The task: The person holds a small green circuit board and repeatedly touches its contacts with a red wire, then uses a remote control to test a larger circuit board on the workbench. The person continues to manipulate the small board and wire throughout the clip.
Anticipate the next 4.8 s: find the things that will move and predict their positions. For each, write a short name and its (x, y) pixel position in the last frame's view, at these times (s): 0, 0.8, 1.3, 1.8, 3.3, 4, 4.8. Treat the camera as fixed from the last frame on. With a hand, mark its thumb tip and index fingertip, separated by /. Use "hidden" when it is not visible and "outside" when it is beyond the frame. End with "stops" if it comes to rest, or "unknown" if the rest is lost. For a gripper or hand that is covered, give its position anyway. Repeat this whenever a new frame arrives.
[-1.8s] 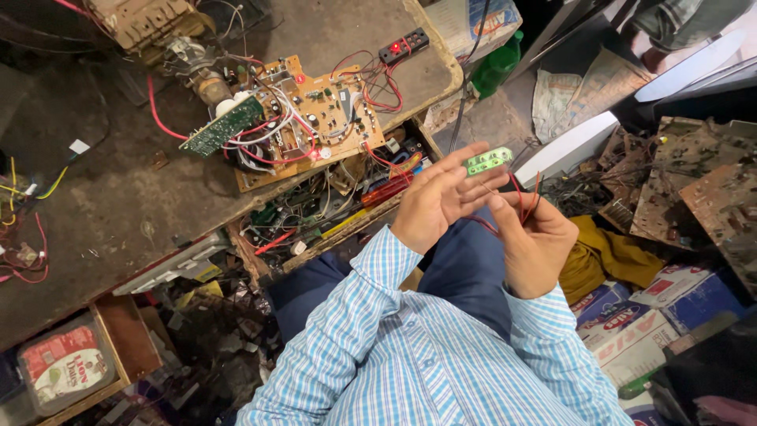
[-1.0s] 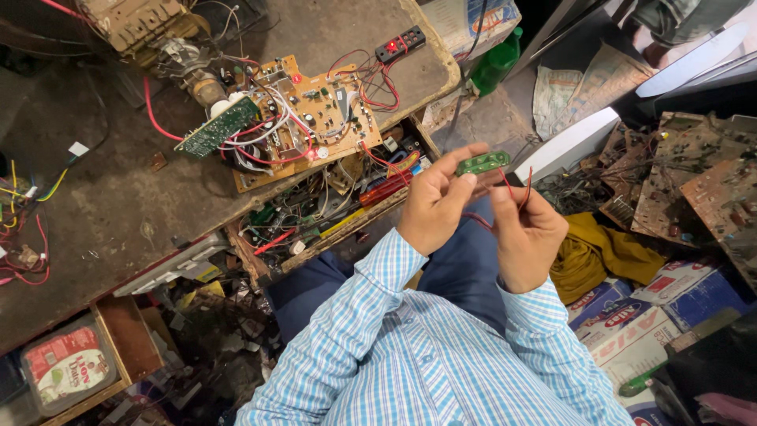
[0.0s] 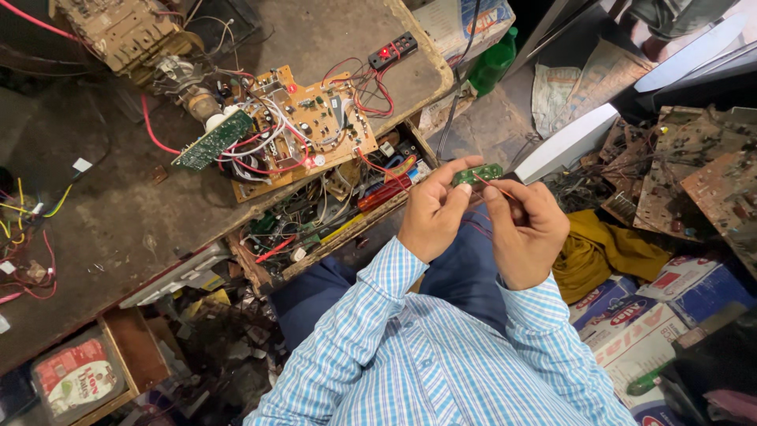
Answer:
small green circuit board: (477, 174) (482, 174) (467, 159) (467, 162) (480, 175) (480, 178) (467, 161)
thin red wires: (497, 192) (494, 194) (472, 211) (470, 234) (479, 189) (482, 196) (462, 226)
left hand: (466, 186)/(480, 161) (470, 182)/(483, 160) (457, 171)/(470, 146) (456, 174)/(468, 147) (468, 185)/(479, 159) (468, 188)/(478, 161) (456, 175)/(467, 148)
right hand: (490, 193)/(494, 185) (486, 191)/(491, 186) (480, 213)/(484, 205) (493, 213)/(483, 193) (481, 189)/(487, 182) (479, 193)/(487, 184) (461, 239)/(460, 225)

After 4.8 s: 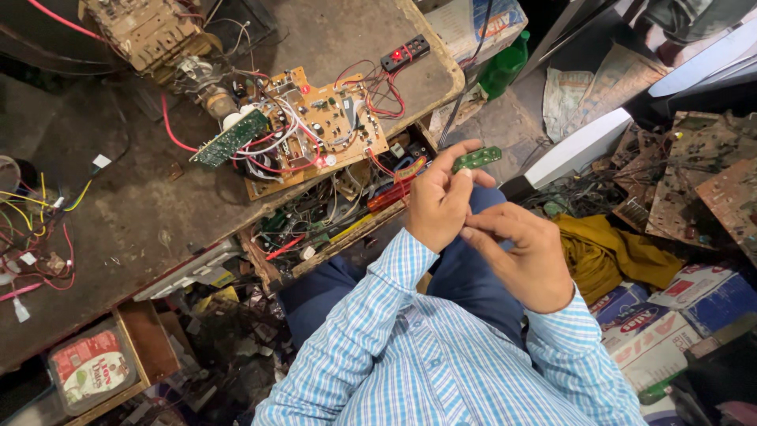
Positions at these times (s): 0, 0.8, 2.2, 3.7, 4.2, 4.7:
small green circuit board: (477, 157) (486, 172) (476, 161) (479, 152) (468, 141) (486, 154)
thin red wires: (471, 221) (487, 227) (473, 226) (500, 236) (471, 248) (504, 183)
left hand: (465, 171)/(476, 144) (473, 183)/(484, 155) (463, 174)/(477, 148) (465, 168)/(477, 134) (461, 164)/(469, 126) (470, 174)/(486, 136)
right hand: (470, 234)/(469, 221) (490, 187)/(496, 181) (485, 210)/(475, 203) (531, 212)/(528, 205) (523, 236)/(519, 235) (508, 191)/(519, 186)

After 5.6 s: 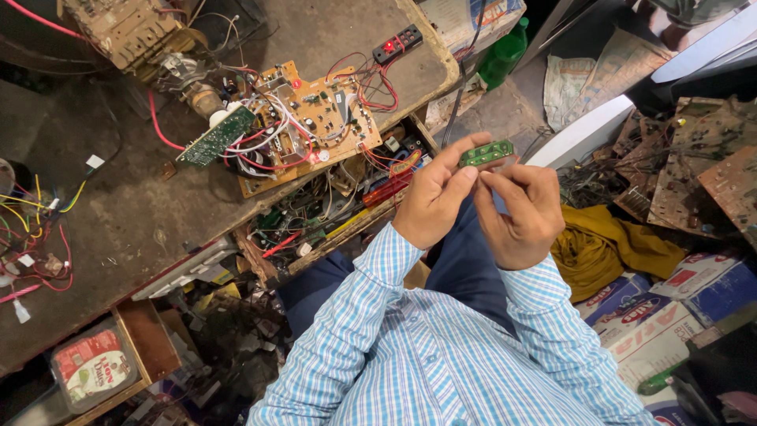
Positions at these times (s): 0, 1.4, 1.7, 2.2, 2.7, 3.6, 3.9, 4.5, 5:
small green circuit board: (486, 154) (480, 169) (481, 169) (479, 168) (480, 169) (484, 168) (469, 135) (477, 124) (471, 122)
thin red wires: (483, 173) (492, 188) (487, 189) (482, 188) (480, 187) (481, 191) (486, 190) (468, 175) (427, 240)
left hand: (470, 169)/(488, 136) (468, 180)/(479, 153) (470, 181)/(481, 154) (468, 182)/(478, 153) (468, 182)/(480, 153) (470, 177)/(482, 149) (455, 146)/(470, 118) (463, 136)/(477, 109) (458, 133)/(471, 106)
right hand: (477, 180)/(488, 170) (522, 181)/(528, 171) (494, 181)/(505, 167) (489, 182)/(502, 170) (486, 187)/(497, 171) (498, 188)/(505, 179) (563, 174)/(571, 165) (429, 204)/(408, 213) (447, 212)/(438, 209)

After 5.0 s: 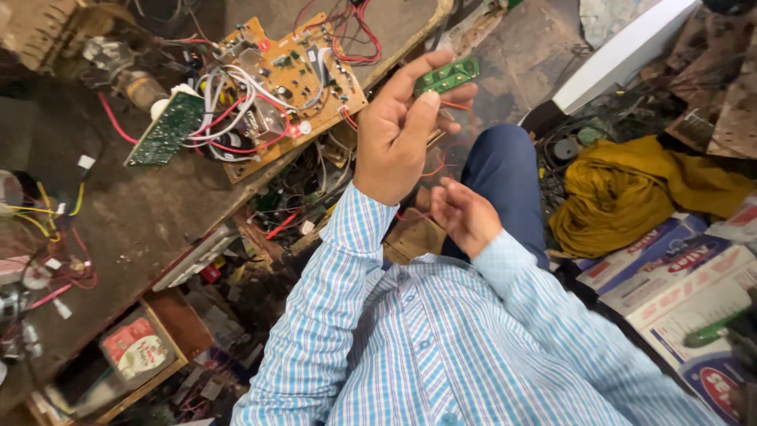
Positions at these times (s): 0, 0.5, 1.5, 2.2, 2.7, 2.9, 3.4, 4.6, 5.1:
small green circuit board: (447, 77) (435, 81) (452, 115) (452, 101) (451, 88) (454, 79) (448, 54) (450, 34) (451, 34)
thin red wires: (428, 211) (467, 201) (490, 192) (478, 175) (461, 181) (457, 169) (444, 171) (463, 141) (465, 146)
left hand: (430, 95)/(446, 55) (420, 100)/(433, 57) (437, 129)/(452, 92) (439, 118)/(452, 81) (440, 110)/(450, 65) (440, 100)/(448, 57) (435, 77)/(443, 33) (444, 63)/(444, 16) (441, 57)/(445, 12)
right hand: (448, 177)/(439, 174) (479, 206)/(470, 202) (510, 169)/(519, 145) (490, 180)/(494, 174) (469, 179)/(468, 182) (463, 174)/(464, 177) (450, 161)/(455, 152) (464, 147)/(471, 132) (467, 155)/(479, 130)

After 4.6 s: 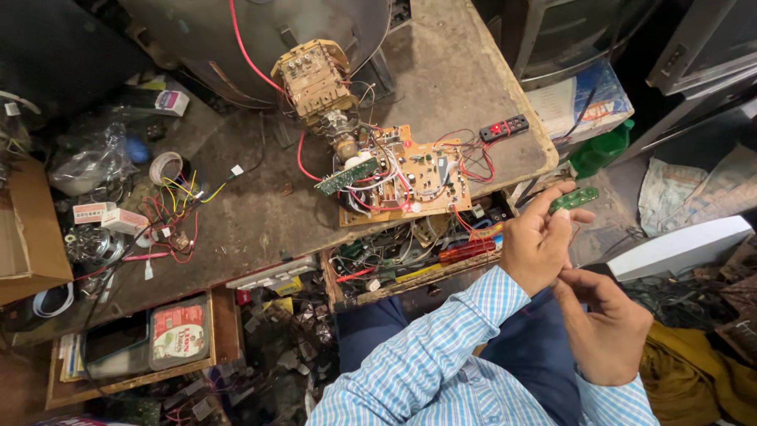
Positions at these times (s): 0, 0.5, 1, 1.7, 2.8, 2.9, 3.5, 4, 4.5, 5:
small green circuit board: (574, 199) (577, 200) (577, 195) (578, 197) (581, 233) (581, 233) (585, 235) (584, 230) (575, 215) (572, 226)
thin red wires: (558, 277) (557, 281) (563, 277) (557, 315) (586, 257) (585, 256) (588, 255) (591, 254) (567, 275) (581, 255)
left hand: (564, 216)/(571, 186) (565, 212)/(575, 184) (565, 210)/(577, 182) (567, 212)/(576, 183) (568, 241)/(584, 217) (567, 242)/(582, 220) (573, 243)/(588, 222) (571, 238)/(586, 215) (563, 228)/(576, 201) (560, 237)/(572, 211)
right hand: (559, 282)/(568, 272) (557, 289)/(573, 273) (563, 282)/(591, 274) (585, 286)/(583, 273) (600, 260)/(607, 250) (596, 254)/(605, 244) (592, 256)/(603, 242) (597, 262)/(606, 247) (568, 287)/(570, 270) (592, 259)/(598, 249)

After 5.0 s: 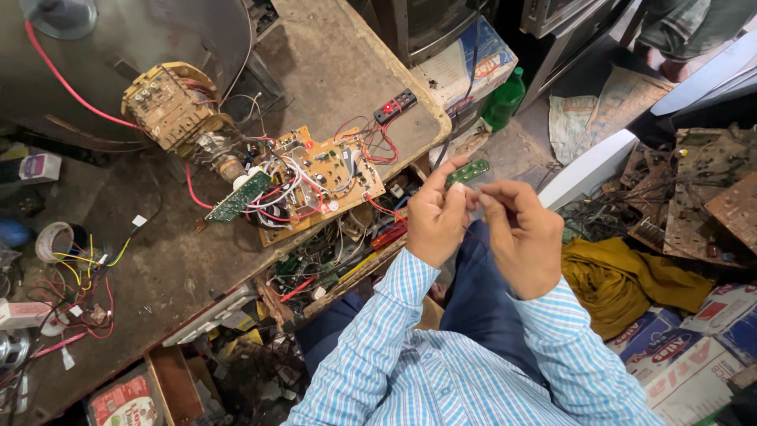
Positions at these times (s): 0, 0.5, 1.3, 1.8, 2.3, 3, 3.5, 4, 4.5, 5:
small green circuit board: (468, 173) (472, 174) (474, 177) (449, 161) (455, 154) (450, 161) (455, 177) (470, 181) (468, 179) (465, 175)
thin red wires: (477, 198) (472, 189) (473, 192) (504, 226) (463, 233) (451, 242) (525, 243) (515, 237) (498, 232) (471, 263)
left hand: (461, 186)/(466, 159) (464, 187)/(469, 160) (466, 189)/(471, 162) (442, 173)/(445, 145) (446, 169)/(450, 140) (441, 174)/(443, 145) (446, 189)/(452, 163) (460, 193)/(467, 168) (459, 192)/(468, 167) (456, 187)/(465, 162)
right hand: (486, 198)/(489, 187) (476, 187)/(479, 176) (478, 189)/(478, 176) (541, 174)/(547, 165) (487, 265)/(484, 261) (461, 207)/(448, 208) (553, 229)/(525, 234) (530, 225)/(518, 222) (513, 223)/(500, 225) (510, 221)/(488, 228)

